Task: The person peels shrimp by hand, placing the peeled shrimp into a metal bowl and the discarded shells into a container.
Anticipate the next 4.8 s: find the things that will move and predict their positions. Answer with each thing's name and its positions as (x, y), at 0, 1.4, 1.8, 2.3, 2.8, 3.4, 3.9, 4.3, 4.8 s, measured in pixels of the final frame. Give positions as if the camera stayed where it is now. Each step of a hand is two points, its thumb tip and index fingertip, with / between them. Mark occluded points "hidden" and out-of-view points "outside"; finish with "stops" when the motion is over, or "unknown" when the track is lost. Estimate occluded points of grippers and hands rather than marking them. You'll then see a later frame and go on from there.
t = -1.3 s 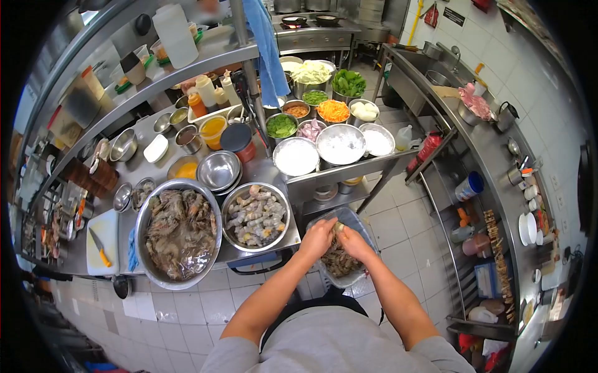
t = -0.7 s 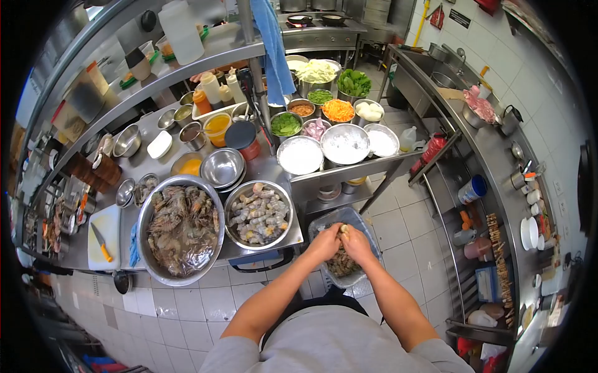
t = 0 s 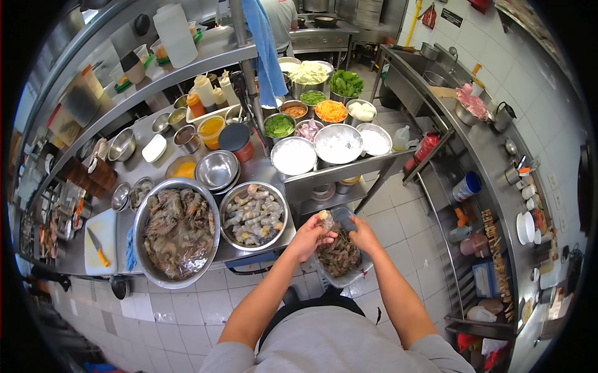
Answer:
raw shrimp: (326, 220) (325, 238) (324, 242) (331, 238) (331, 244) (325, 235) (326, 234) (326, 240) (322, 231)
left hand: (327, 226)/(328, 212) (323, 232)/(326, 238) (323, 235)/(322, 240) (323, 228)/(325, 230) (330, 232)/(330, 234) (326, 226)/(325, 223) (317, 221)/(323, 218) (322, 223)/(328, 221) (318, 236)/(320, 220)
right hand: (352, 227)/(351, 217) (328, 238)/(324, 230) (329, 236)/(326, 233) (336, 227)/(332, 227) (336, 233)/(336, 229) (328, 229)/(327, 226) (335, 223)/(334, 220) (326, 235)/(328, 234) (334, 224)/(332, 217)

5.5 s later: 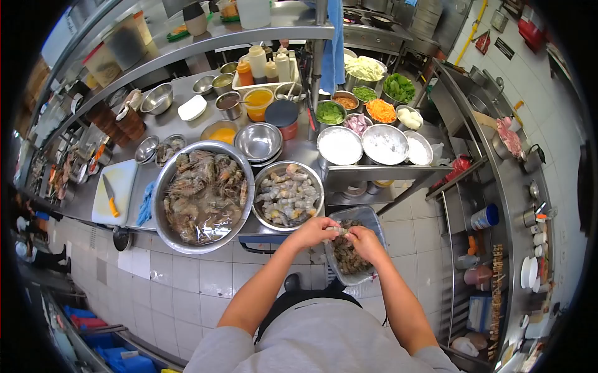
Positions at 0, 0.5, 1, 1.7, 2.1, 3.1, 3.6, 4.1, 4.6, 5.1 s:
raw shrimp: (335, 230) (303, 206) hidden hidden hidden hidden hidden hidden hidden hidden
raw shrimp: hidden hidden hidden (221, 186) (343, 210) (370, 226) (370, 233) (359, 222) (378, 225) (364, 239)
left hand: (338, 229)/(341, 228) (307, 208)/(310, 200) (195, 206)/(191, 203) (211, 187)/(214, 183) (340, 214)/(344, 200) (365, 230)/(369, 218) (372, 242)/(381, 227) (364, 224)/(363, 214) (356, 235)/(357, 221) (368, 231)/(368, 233)
right hand: (346, 236)/(348, 232) (368, 234)/(368, 231) (378, 248)/(377, 241) (341, 219)/(340, 204) (345, 213)/(345, 208) (367, 227)/(369, 226) (384, 218)/(378, 220) (372, 228)/(367, 223) (385, 223)/(380, 220) (372, 235)/(371, 226)

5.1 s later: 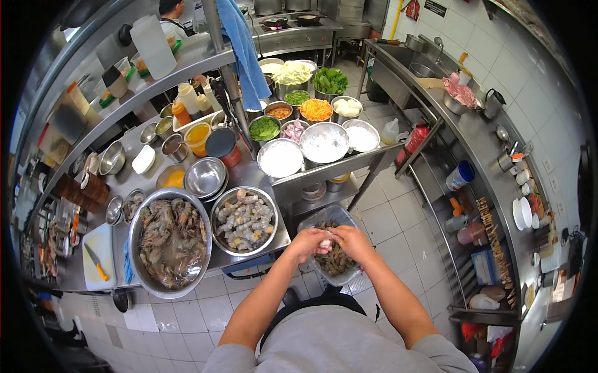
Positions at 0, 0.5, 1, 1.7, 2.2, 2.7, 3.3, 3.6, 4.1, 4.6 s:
raw shrimp: (327, 242) (327, 236) (321, 235) (321, 237) (323, 240) (305, 232) (316, 232) (317, 234) (287, 234) (267, 218)
left hand: (329, 233)/(330, 234) (326, 238)/(328, 228) (317, 235)/(318, 227) (318, 239)/(318, 221) (321, 242)/(324, 221) (303, 234)/(305, 222) (318, 235)/(318, 228) (318, 232)/(315, 227) (287, 235)/(288, 229) (266, 223)/(266, 213)
right hand: (333, 236)/(331, 227) (339, 224)/(338, 225) (342, 230)/(341, 224) (334, 226)/(332, 225) (330, 235)/(331, 233) (345, 222)/(345, 222) (326, 233)/(327, 232) (339, 221)/(341, 221) (343, 247)/(343, 234) (308, 236)/(304, 217)

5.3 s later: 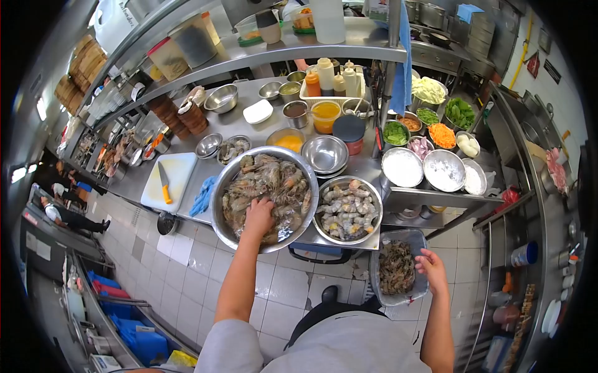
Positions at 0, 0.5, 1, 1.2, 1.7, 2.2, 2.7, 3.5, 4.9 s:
raw shrimp: hidden (300, 202) (413, 240) (423, 247) (419, 250) (419, 253) (421, 253) (422, 251) (415, 256)
left hand: (270, 216)/(273, 205) (291, 209)/(295, 207) (403, 240)/(414, 224) (414, 247)/(428, 236) (413, 254)/(417, 245) (416, 255)/(419, 242) (418, 261)/(425, 247) (418, 255)/(420, 248) (410, 253)/(414, 243)
right hand: (421, 256)/(421, 248) (403, 246)/(404, 230) (412, 246)/(414, 243) (418, 252)/(422, 253) (419, 252)/(421, 249) (416, 254)/(419, 252) (423, 250)/(416, 248) (423, 255)/(424, 242) (422, 262)/(423, 248)

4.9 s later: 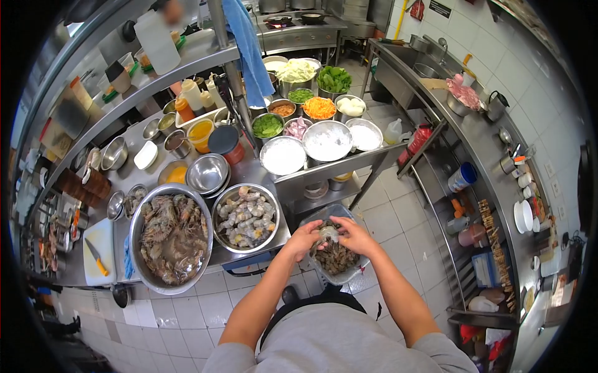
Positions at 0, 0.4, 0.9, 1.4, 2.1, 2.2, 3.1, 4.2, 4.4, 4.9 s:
raw shrimp: (329, 233) (328, 235) (336, 249) (329, 231) (325, 231) (325, 231) (319, 231) (305, 243) (313, 247) (248, 250)
left hand: (322, 233)/(324, 222) (323, 231)/(324, 231) (327, 237)/(329, 238) (320, 223)/(313, 218) (321, 228)/(324, 223) (321, 228)/(324, 222) (317, 221)/(319, 218) (313, 230)/(315, 230) (314, 247)/(314, 245) (242, 231)/(240, 225)
right hand: (337, 236)/(332, 223) (330, 237)/(327, 225) (332, 233)/(332, 232) (334, 226)/(336, 225) (329, 223)/(328, 223) (327, 226)/(326, 223) (324, 239)/(326, 232) (325, 235)/(321, 231) (323, 244)/(322, 241) (328, 240)/(329, 242)

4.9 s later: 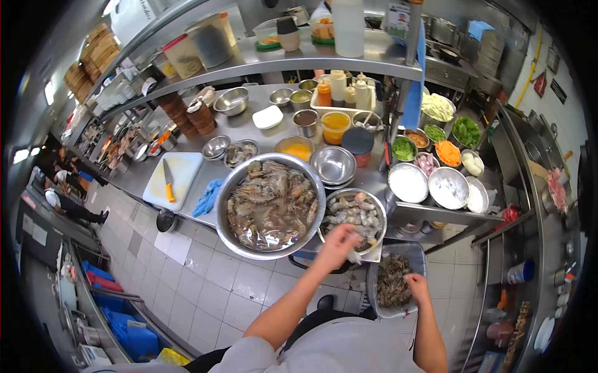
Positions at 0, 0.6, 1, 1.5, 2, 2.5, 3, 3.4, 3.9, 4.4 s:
raw shrimp: hidden hidden hidden (257, 199) (370, 243) (413, 265) (415, 264) (409, 265) (418, 269) (414, 258)
left hand: (357, 235)/(356, 228) (250, 186)/(250, 181) (251, 197)/(247, 186) (261, 200)/(257, 195) (362, 228)/(366, 219) (406, 265)/(419, 253) (409, 267)/(414, 255) (403, 268)/(408, 258) (420, 276)/(427, 261) (414, 265)/(414, 250)
right hand: (406, 275)/(405, 277) (414, 282)/(414, 280) (422, 281)/(423, 277) (414, 284)/(414, 281) (383, 264)/(388, 241) (413, 264)/(408, 269) (412, 265)/(411, 266) (406, 266)/(407, 263) (424, 261)/(418, 261) (423, 265)/(426, 255)

